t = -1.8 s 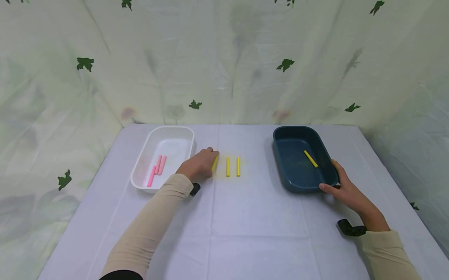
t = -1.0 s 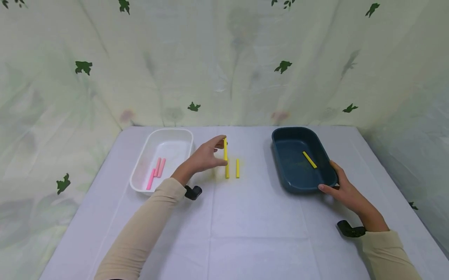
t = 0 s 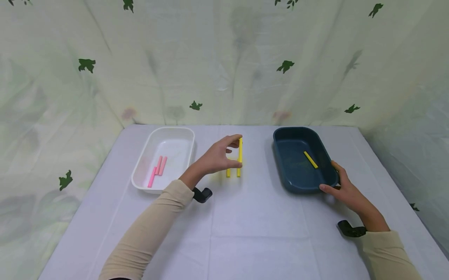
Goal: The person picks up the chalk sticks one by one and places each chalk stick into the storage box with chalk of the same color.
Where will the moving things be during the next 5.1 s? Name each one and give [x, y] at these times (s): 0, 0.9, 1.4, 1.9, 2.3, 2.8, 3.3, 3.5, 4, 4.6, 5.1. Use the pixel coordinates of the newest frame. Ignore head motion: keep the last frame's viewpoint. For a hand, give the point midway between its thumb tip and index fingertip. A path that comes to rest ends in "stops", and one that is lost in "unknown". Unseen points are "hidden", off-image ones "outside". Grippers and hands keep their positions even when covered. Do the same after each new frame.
yellow chalk stick: [241, 150] [251, 149] [255, 152] [268, 156] [278, 161] [281, 158] [282, 157] [281, 157] [281, 157] [281, 157] [306, 161]
left hand: [236, 150] [246, 149] [251, 152] [263, 156] [273, 161] [276, 158] stops

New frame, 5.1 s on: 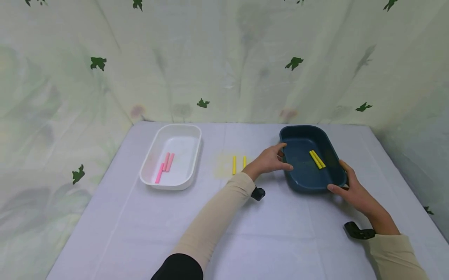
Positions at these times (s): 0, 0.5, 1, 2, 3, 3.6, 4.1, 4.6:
left hand: [283, 155] [273, 153] [237, 151] [223, 156] [228, 165] [228, 166] [229, 165] [230, 159]

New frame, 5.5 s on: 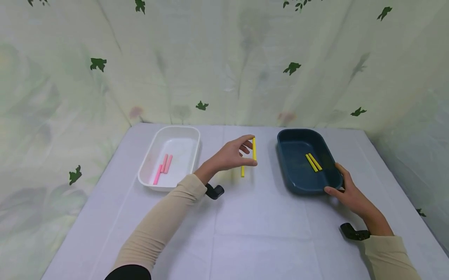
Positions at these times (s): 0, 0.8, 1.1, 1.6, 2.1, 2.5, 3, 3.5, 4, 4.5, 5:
yellow chalk stick: [254, 149] [258, 148] [260, 148] [257, 148] [263, 147] [263, 149] [267, 151] [272, 150] [276, 151] [284, 156] [287, 158]
left hand: [250, 150] [254, 149] [255, 148] [252, 148] [258, 147] [258, 149] [261, 151] [266, 150] [271, 152] [279, 155] [282, 158]

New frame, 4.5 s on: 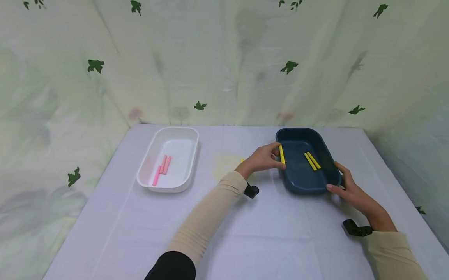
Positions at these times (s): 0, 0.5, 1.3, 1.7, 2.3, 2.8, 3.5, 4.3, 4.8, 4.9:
yellow chalk stick: [282, 155] [285, 157] [285, 157] [285, 157] [311, 167] stops
left hand: [277, 155] [280, 157] [279, 157] [279, 157] [279, 157] [278, 157] [253, 175] [232, 167] stops

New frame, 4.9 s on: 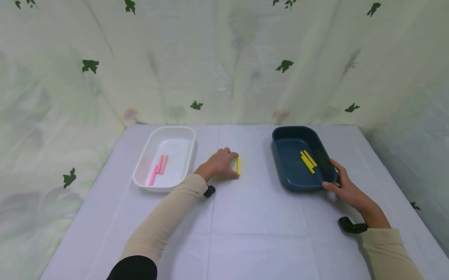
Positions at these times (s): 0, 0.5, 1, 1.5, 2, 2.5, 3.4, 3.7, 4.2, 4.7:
yellow chalk stick: [239, 166] [239, 166] [239, 166] [238, 164] [234, 146] [237, 139] [253, 139] [254, 140] [258, 143] [258, 141]
left hand: [232, 166] [234, 166] [234, 166] [233, 165] [229, 146] [232, 139] [248, 140] [248, 140] [252, 144] [253, 140]

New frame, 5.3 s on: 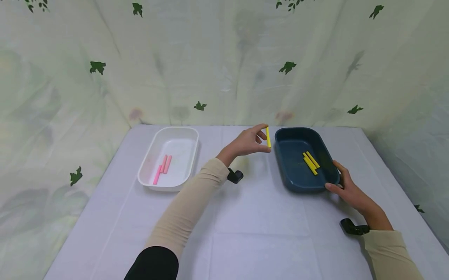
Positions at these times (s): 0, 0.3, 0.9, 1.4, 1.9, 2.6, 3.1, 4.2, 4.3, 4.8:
yellow chalk stick: [269, 138] [273, 143] [282, 153] [283, 156] [284, 156] [283, 156] [284, 156] [306, 164] stops
left hand: [263, 138] [268, 143] [277, 152] [278, 155] [278, 156] [278, 156] [278, 156] [263, 163] [257, 170] [233, 194]

